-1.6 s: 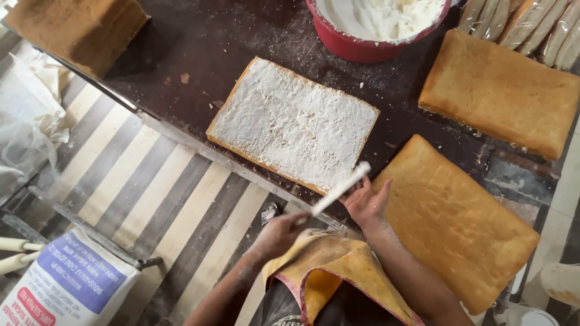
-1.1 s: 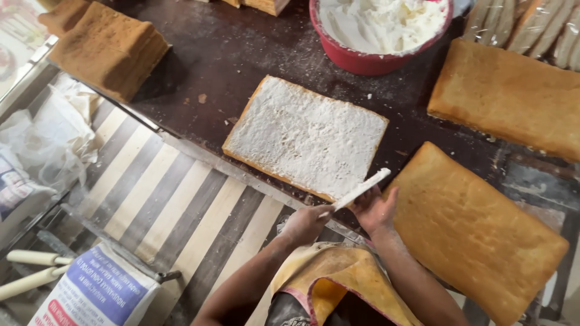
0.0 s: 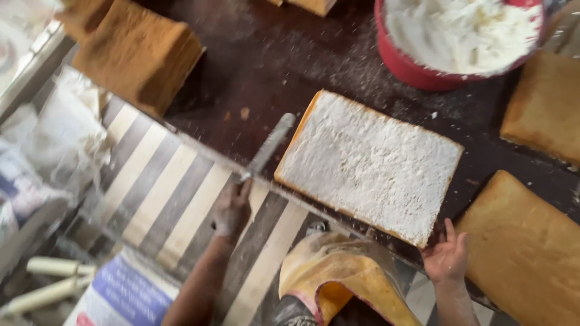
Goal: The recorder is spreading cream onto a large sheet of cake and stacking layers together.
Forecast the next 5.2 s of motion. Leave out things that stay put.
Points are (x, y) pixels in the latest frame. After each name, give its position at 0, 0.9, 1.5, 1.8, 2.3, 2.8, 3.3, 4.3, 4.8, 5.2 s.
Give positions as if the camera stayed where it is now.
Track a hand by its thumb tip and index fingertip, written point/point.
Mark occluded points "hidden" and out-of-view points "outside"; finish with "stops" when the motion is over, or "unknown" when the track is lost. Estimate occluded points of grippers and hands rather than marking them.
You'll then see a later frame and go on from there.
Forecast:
icing spatula with black handle: (263, 154) (334, 159) (338, 155) (417, 187) (418, 223) (376, 211) (375, 208) (335, 158) (390, 195) (273, 137)
left hand: (248, 197)/(256, 182) (299, 174)/(314, 161) (328, 187)/(330, 177) (396, 216)/(397, 203) (399, 252)/(399, 240) (345, 248)/(355, 229) (367, 244)/(363, 230) (313, 187)/(328, 165) (362, 218)/(368, 204) (259, 171)/(264, 158)
right hand: (471, 235)/(446, 220) (449, 240)/(438, 227) (445, 236)/(441, 222) (442, 235)/(443, 221) (481, 206)/(445, 195) (478, 202)/(440, 194) (480, 207)/(442, 196) (485, 210)/(448, 198) (468, 211)/(435, 201) (463, 217)/(436, 208)

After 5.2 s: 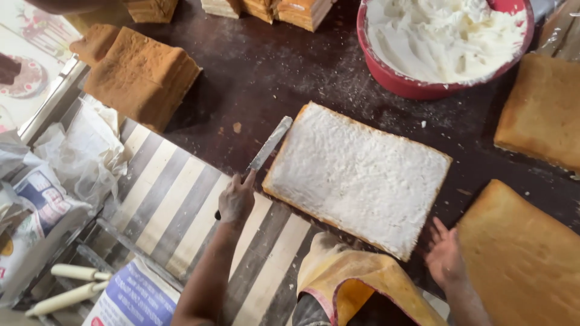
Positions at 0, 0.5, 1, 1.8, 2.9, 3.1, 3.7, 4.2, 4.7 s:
icing spatula with black handle: (264, 152) (258, 126) (373, 224) (361, 191) (338, 186) (329, 183) (295, 174) (260, 166) (235, 162)
left hand: (251, 185)/(256, 172) (245, 156)/(254, 145) (329, 232)/(340, 227) (315, 208)/(327, 201) (297, 216)/(304, 202) (291, 217)/(298, 203) (269, 219)/(273, 203) (249, 217)/(249, 203) (233, 216)/(231, 202)
right hand: (455, 228)/(430, 218) (431, 242)/(423, 232) (458, 275)/(424, 244) (425, 271)/(419, 259) (346, 260)/(360, 246) (340, 254)/(354, 241) (316, 241)/(317, 234) (312, 230)/(311, 224) (346, 178)/(346, 180)

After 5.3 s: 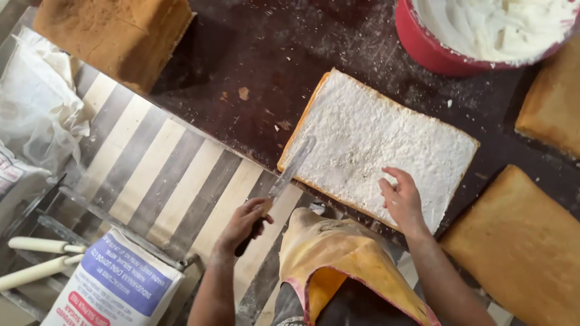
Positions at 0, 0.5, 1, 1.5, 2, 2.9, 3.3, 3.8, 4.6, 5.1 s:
icing spatula with black handle: (287, 175) (303, 167) (343, 147) (326, 131) (413, 212) (504, 24) stops
plain golden sponge cake sheet: (521, 249) (521, 249) (521, 249) (521, 249) (521, 249) (521, 249) (543, 243) (554, 234) outside (563, 223)
left hand: (261, 209)/(267, 201) (270, 197)/(278, 184) (311, 166)/(315, 161) (322, 161)/(322, 149) (401, 234)/(400, 222) (486, 176)/(483, 161) (489, 207)/(478, 183) (513, 203)/(506, 188) (550, 225)/(565, 200) (482, 176)/(487, 140)
right hand: (380, 182)/(382, 171) (391, 188)/(392, 178) (432, 209)/(433, 200) (489, 231)/(488, 223) (509, 217)/(504, 214) outside outside outside outside outside

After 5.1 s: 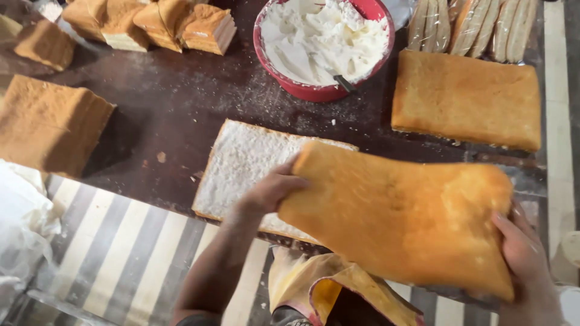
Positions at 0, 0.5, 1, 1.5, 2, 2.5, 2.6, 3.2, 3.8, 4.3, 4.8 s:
plain golden sponge cake sheet: (399, 217) (279, 179) (257, 171) (242, 178) (246, 173) (237, 167) (238, 166) (230, 169) (230, 179) (243, 174) (248, 168)
left hand: (305, 184)/(313, 155) (210, 179)/(215, 158) (204, 181)/(202, 163) (193, 181)/(193, 171) (194, 188)/(192, 178) (197, 191)/(194, 182) (195, 191)/(194, 181) (191, 202)/(188, 200) (182, 202)/(185, 203) (196, 169)/(196, 170) (205, 165)/(201, 167)
right hand: (493, 214)/(490, 192) (352, 194)/(360, 179) (317, 168)/(324, 157) (233, 121)/(236, 110) (238, 116)/(238, 108) (229, 117)/(226, 103) (231, 115)/(230, 102) (226, 117)/(220, 108) (216, 164)/(209, 161) (230, 117)/(233, 112) (236, 113)/(241, 107)

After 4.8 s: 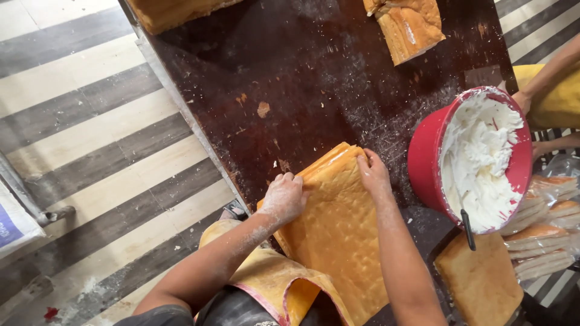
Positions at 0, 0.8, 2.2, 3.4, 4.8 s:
plain golden sponge cake sheet: (337, 231) (329, 234) (352, 236) (372, 260) (375, 274)
left hand: (308, 193)/(298, 184) (291, 199)/(284, 190) (285, 213)/(277, 198) (419, 264)/(431, 255) (390, 283)/(397, 287)
right hand: (360, 156)/(367, 150) (352, 159)/(356, 147) (412, 201)/(439, 192) outside (359, 294)/(376, 291)

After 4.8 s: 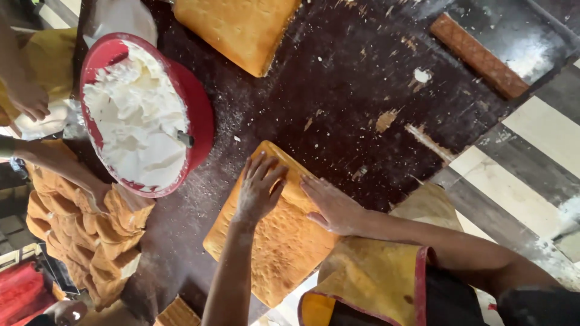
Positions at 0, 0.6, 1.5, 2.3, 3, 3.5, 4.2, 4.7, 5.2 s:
plain golden sponge cake sheet: (274, 225) (277, 230) (275, 230) (287, 215) (296, 216) (301, 222) (280, 214) (288, 210) (284, 213)
left hand: (284, 179)/(286, 165) (250, 178)/(245, 167) (252, 195)/(242, 181) (279, 287)/(270, 282) (274, 292)/(274, 276) (228, 257)/(239, 246) (230, 262)/(236, 252) (284, 290)/(281, 281) (286, 293)/(283, 282)
right hand: (305, 217)/(303, 181) (276, 199)/(276, 167) (341, 236)/(329, 212) (351, 178)/(352, 161) (352, 167)/(358, 158) (329, 147)/(331, 145) (319, 147)/(327, 139) (352, 176)/(366, 159) (341, 207)/(332, 175)

